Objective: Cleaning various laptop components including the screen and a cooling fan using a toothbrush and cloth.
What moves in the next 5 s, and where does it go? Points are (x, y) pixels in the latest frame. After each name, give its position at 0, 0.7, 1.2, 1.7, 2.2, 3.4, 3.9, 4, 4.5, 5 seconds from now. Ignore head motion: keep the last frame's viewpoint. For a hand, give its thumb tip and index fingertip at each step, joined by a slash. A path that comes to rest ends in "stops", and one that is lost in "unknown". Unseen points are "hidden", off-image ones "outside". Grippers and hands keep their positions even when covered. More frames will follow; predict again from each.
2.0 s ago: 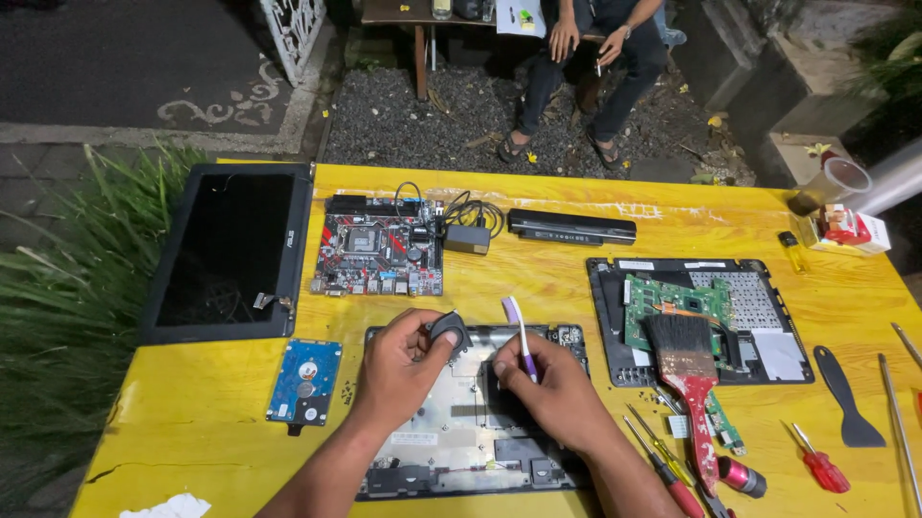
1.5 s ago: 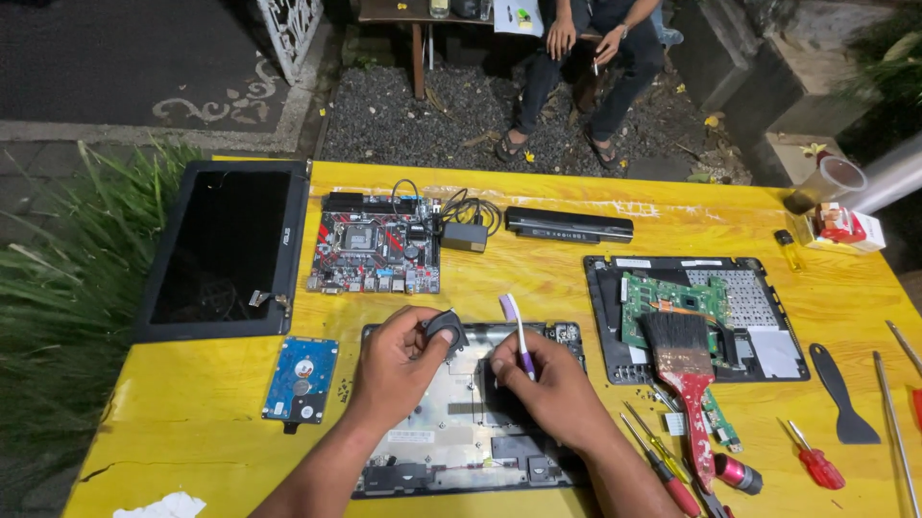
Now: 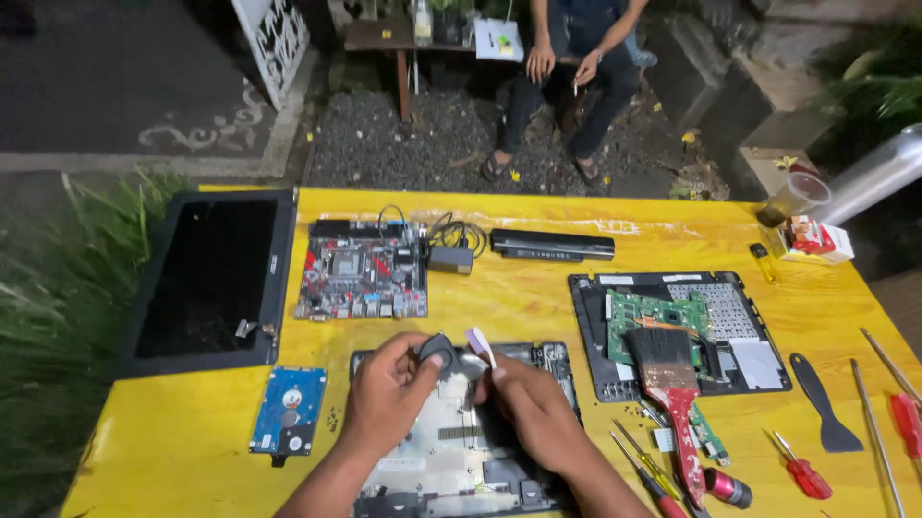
purple and white toothbrush: (491, 363) (475, 379) (473, 386) (471, 375) (485, 369) (485, 366) (488, 371) (492, 365) (491, 370) (489, 375)
right hand: (498, 368)/(476, 405) (490, 392)/(460, 353) (486, 401)/(458, 360) (491, 396)/(462, 355) (491, 381)/(470, 339) (490, 379)/(474, 357) (498, 386)/(482, 370) (502, 380)/(486, 358) (512, 386)/(494, 386) (500, 387)/(483, 377)

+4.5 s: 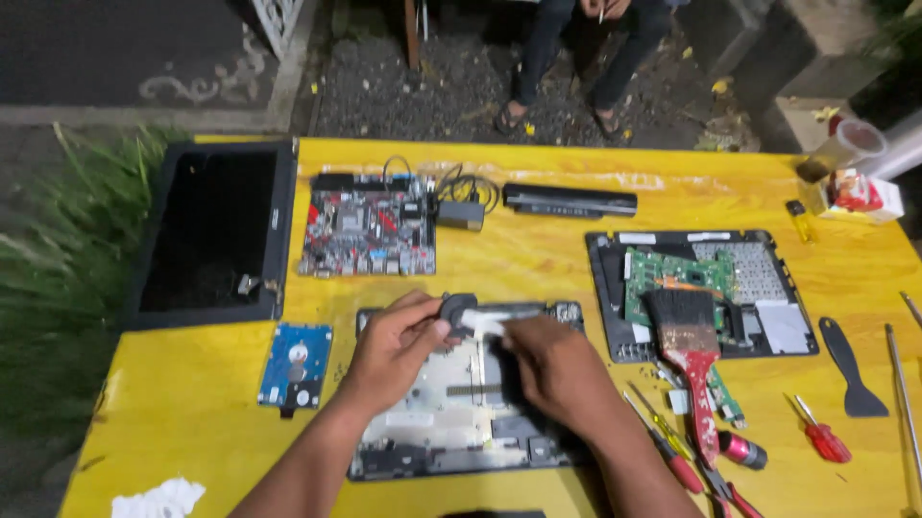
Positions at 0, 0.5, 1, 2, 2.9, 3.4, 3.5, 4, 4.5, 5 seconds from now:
small black laptop cooling fan: (457, 314) (450, 310) (452, 312) (440, 305) (443, 312) (435, 309) stops
purple and white toothbrush: (503, 331) (500, 336) (496, 326) (498, 331) (516, 316) (501, 328) (500, 329) (548, 290) (509, 320) (499, 328)
left hand: (448, 325)/(463, 308) (438, 317)/(453, 301) (446, 323)/(458, 312) (434, 314)/(438, 295) (438, 319)/(438, 300) (428, 310)/(434, 295) (428, 309)/(434, 295) (428, 310)/(431, 292) (429, 308)/(426, 288) (434, 313)/(434, 294)
right hand: (524, 347)/(506, 347) (512, 348)/(494, 338) (509, 342)/(493, 333) (501, 339)/(499, 342) (510, 328)/(506, 312) (499, 341)/(497, 328) (498, 341)/(497, 330) (550, 308)/(545, 276) (504, 333)/(499, 300) (499, 337)/(485, 304)

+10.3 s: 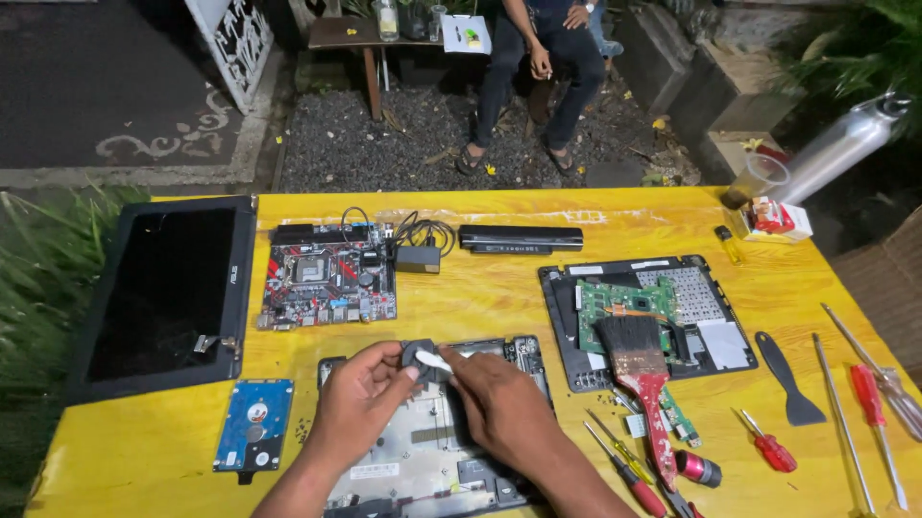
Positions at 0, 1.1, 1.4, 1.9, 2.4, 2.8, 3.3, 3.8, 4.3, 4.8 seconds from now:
small black laptop cooling fan: (419, 358) (407, 351) (407, 350) (403, 350) (400, 361) (403, 364) (409, 364) (415, 378) (408, 365) (415, 356)
left hand: (416, 377)/(418, 353) (403, 367)/(403, 343) (402, 366)/(398, 339) (395, 363)/(403, 340) (401, 361)/(407, 350) (400, 363)/(409, 346) (401, 366)/(417, 338) (410, 376)/(434, 345) (406, 369)/(405, 340) (410, 370)/(410, 326)
right hand: (458, 383)/(438, 344) (455, 385)/(437, 351) (455, 383)/(438, 349) (460, 373)/(445, 328) (452, 379)/(431, 353) (446, 384)/(430, 349) (444, 389)/(426, 373) (453, 383)/(442, 375) (452, 392)/(453, 399) (449, 387)/(442, 377)

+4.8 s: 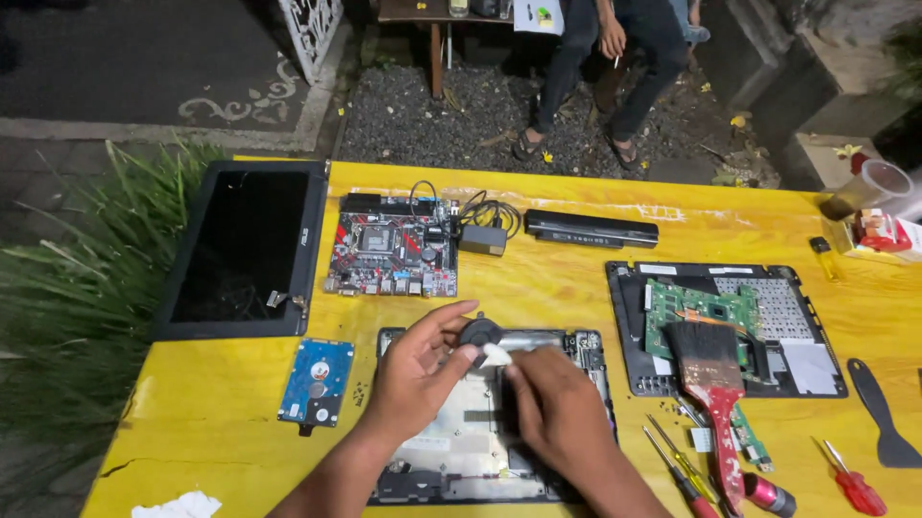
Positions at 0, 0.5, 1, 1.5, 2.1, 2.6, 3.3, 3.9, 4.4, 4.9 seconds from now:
left hand: (475, 350)/(477, 306) (485, 363)/(491, 325) (474, 349)/(478, 313) (482, 361)/(489, 325) (483, 361)/(491, 325) (479, 355)/(488, 325) (479, 354)/(488, 325) (475, 347)/(479, 323) (480, 364)/(492, 322) (476, 356)/(484, 311)
right hand: (512, 372)/(505, 361) (518, 367)/(514, 365) (519, 362)/(514, 357) (515, 365)/(508, 365) (517, 368)/(518, 382) (521, 366)/(515, 371) (522, 366)/(515, 371) (510, 375)/(513, 391) (524, 361)/(515, 362) (514, 370)/(518, 390)

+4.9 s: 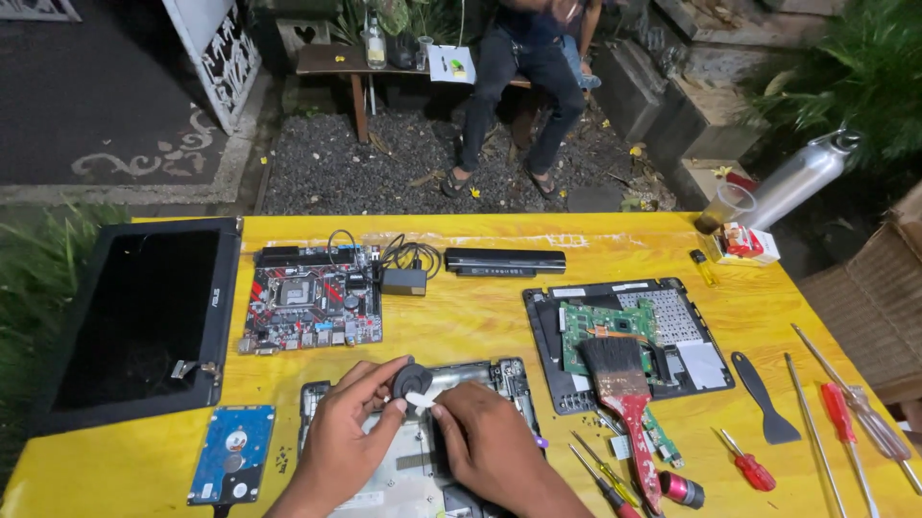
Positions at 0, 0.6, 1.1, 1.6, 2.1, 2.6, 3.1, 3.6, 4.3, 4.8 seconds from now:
purple and white toothbrush: (436, 407) (447, 396) (439, 406) (443, 402) (448, 396) (452, 395) (443, 409) (440, 409) (444, 403) (462, 384)
left hand: (401, 400)/(407, 353) (402, 401)/(409, 361) (403, 400)/(405, 355) (409, 408)/(413, 361) (403, 399)/(402, 355) (416, 411)/(418, 368) (410, 407)/(411, 363) (404, 402)/(405, 358) (412, 409)/(412, 363) (402, 400)/(402, 358)
right hand: (437, 409)/(444, 428) (446, 399)/(444, 404) (439, 409)/(443, 424) (441, 404)/(438, 415) (448, 401)/(444, 404) (452, 399)/(446, 401) (442, 410)/(445, 424) (438, 412)/(444, 424) (444, 407)/(442, 409) (461, 391)/(460, 392)

